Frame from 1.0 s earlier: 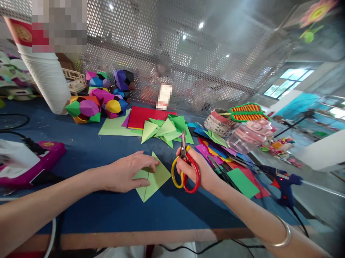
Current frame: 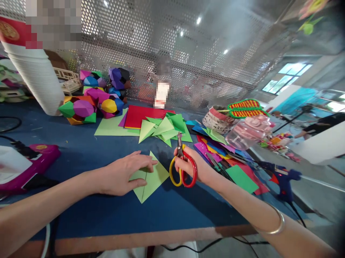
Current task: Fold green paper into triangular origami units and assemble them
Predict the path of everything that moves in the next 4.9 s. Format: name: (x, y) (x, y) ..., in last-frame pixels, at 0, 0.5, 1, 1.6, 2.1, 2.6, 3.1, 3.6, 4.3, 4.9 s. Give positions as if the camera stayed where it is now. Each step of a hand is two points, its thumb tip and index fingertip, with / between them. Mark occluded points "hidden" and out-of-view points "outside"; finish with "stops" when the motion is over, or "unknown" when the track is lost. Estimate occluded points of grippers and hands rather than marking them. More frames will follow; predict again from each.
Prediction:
scissors with red and yellow handles: (182, 163) (204, 170) (209, 168) stops
folded light green paper: (149, 177) (148, 177) (148, 178) (150, 176) (154, 175) (154, 167) (149, 151) (146, 141) (142, 139) (142, 141)
left hand: (144, 182)/(151, 176) (144, 183)/(151, 175) (144, 183)/(152, 174) (150, 181)/(154, 158) (151, 180)/(156, 158) (152, 159)/(151, 149) (141, 141)/(136, 133) (145, 146)/(149, 144) (140, 141)/(143, 139) (142, 142)/(144, 141)
right hand: (173, 161)/(176, 156) (196, 163)/(198, 161) (155, 177)/(158, 163) (158, 163)/(159, 152) (155, 170)/(158, 148) (160, 160)/(161, 148) (167, 153)/(170, 147) (167, 155)/(169, 152) (165, 153)/(164, 146) (162, 159)/(161, 157)

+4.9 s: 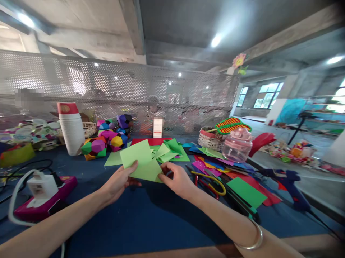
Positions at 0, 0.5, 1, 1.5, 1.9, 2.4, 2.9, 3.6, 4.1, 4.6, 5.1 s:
folded light green paper: (142, 162) (139, 161) (139, 159) (149, 170) (150, 170) (150, 170) (150, 173) (148, 180) (143, 202) (141, 199) (154, 205)
left hand: (141, 162)/(143, 162) (139, 160)/(142, 161) (137, 159)/(143, 160) (149, 177)/(151, 169) (148, 175)/(150, 171) (147, 173)/(149, 170) (146, 170)/(147, 167) (142, 170)/(143, 166) (148, 179)/(149, 175) (146, 175)/(147, 166) (156, 231)/(165, 191)
right hand: (159, 175)/(159, 174) (159, 176)/(160, 176) (159, 175)/(162, 173) (158, 171)/(160, 170) (160, 169)/(160, 170) (159, 171)/(160, 171) (157, 174)/(160, 175) (158, 170)/(157, 169) (151, 188)/(150, 174) (149, 191)/(151, 172) (184, 193)/(180, 185)

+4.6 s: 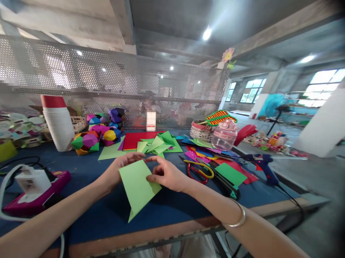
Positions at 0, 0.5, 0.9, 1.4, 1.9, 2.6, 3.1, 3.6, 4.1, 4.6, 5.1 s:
folded light green paper: (139, 186) (152, 191) (151, 190) (150, 192) (149, 192) (151, 191) (152, 191) (156, 190) (159, 187) (154, 188) (157, 188)
black and teal utility knife: (226, 186) (226, 186) (224, 182) (231, 210) (182, 252) (164, 239) (162, 246) (175, 228) (191, 214) (191, 239) (187, 234)
left hand: (143, 165)/(143, 157) (154, 212)/(161, 179) (154, 206)/(159, 175) (135, 208)/(159, 175) (133, 201)/(158, 176) (149, 183)/(158, 170) (151, 184)/(159, 170) (154, 193)/(160, 172) (156, 212)/(161, 176) (139, 206)/(163, 195) (163, 191)/(164, 176)
right hand: (146, 178)/(147, 162) (178, 178)/(174, 172) (215, 178)/(217, 177) (228, 211)/(216, 191) outside/(172, 230) (175, 254)/(163, 223) outside/(163, 228) (188, 242)/(176, 214) (200, 224)/(190, 201) outside/(191, 222) (197, 251)/(186, 218)

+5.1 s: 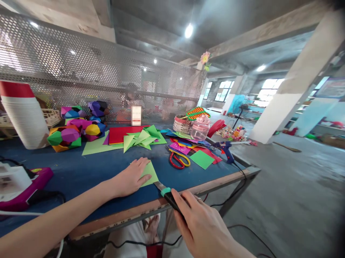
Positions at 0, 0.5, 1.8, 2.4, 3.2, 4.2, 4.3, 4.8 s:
folded light green paper: (146, 173) (148, 179) (148, 179) (148, 181) (147, 182) (145, 184) stops
black and teal utility knife: (172, 200) (174, 213) (175, 210) (173, 213) (175, 211) (170, 212) stops
left hand: (151, 175)/(151, 164) (153, 184)/(158, 167) (153, 195)/(160, 170) (149, 211)/(162, 178) (149, 209)/(160, 178) (148, 187)/(152, 190) (147, 188)/(154, 182) (148, 192)/(157, 174)
right hand: (179, 210)/(171, 191) (184, 228)/(168, 204) (185, 228)/(170, 201) (181, 230)/(167, 204) (188, 229)/(170, 201) (179, 230)/(165, 203) stops

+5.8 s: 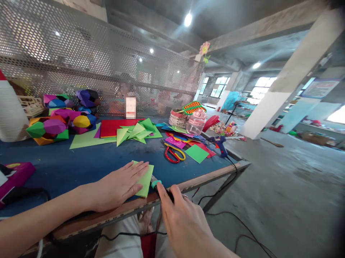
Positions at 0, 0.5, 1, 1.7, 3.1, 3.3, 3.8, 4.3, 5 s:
folded light green paper: (141, 179) (142, 180) (141, 178) (141, 179) (141, 163) (129, 149) (133, 150) (119, 140) (123, 144)
black and teal utility knife: (163, 191) (167, 193) (164, 184) (170, 177) (201, 152) stops
light green paper offcut: hidden hidden hidden hidden hidden hidden hidden (145, 129) (181, 129)
left hand: (143, 186)/(152, 169) (143, 187)/(152, 169) (144, 187)/(151, 170) (142, 186)/(150, 169) (139, 164)/(143, 168) (130, 140)/(132, 147) (134, 146)/(131, 148) (123, 138)/(120, 143) (127, 142)/(123, 147)
right hand: (172, 210)/(161, 186) (173, 208)/(162, 184) (172, 201)/(161, 179) (178, 193)/(167, 172) (136, 141)/(131, 142) (144, 133)/(137, 148) (141, 138)/(146, 146) (152, 128)/(151, 128) (165, 120)/(164, 121)

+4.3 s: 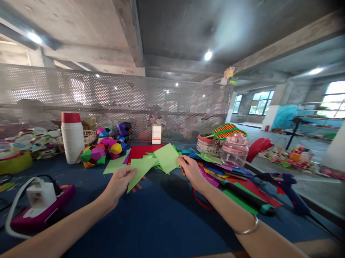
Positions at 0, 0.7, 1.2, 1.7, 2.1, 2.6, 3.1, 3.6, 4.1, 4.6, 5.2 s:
folded light green paper: (140, 171) (143, 175) (146, 179) (151, 179) (153, 194) (148, 194) (151, 187) (150, 184) stops
light green paper offcut: (168, 158) (210, 158) stops
left hand: (143, 169)/(141, 173) (147, 173)/(144, 177) (151, 176)/(147, 183) (149, 174)/(152, 179) (154, 199)/(158, 184) (153, 205)/(152, 199) (150, 190)/(151, 176) (153, 181)/(151, 183) (151, 178)/(150, 177) stops
right hand: (175, 157)/(175, 156) (189, 148)/(188, 148) (159, 174)/(160, 177) (161, 170)/(160, 173) (159, 175)/(158, 178) (159, 173)/(154, 178) (157, 186)/(152, 178) (159, 187)/(155, 182) (161, 184)/(155, 170) (161, 182)/(157, 165) (160, 181)/(156, 166)

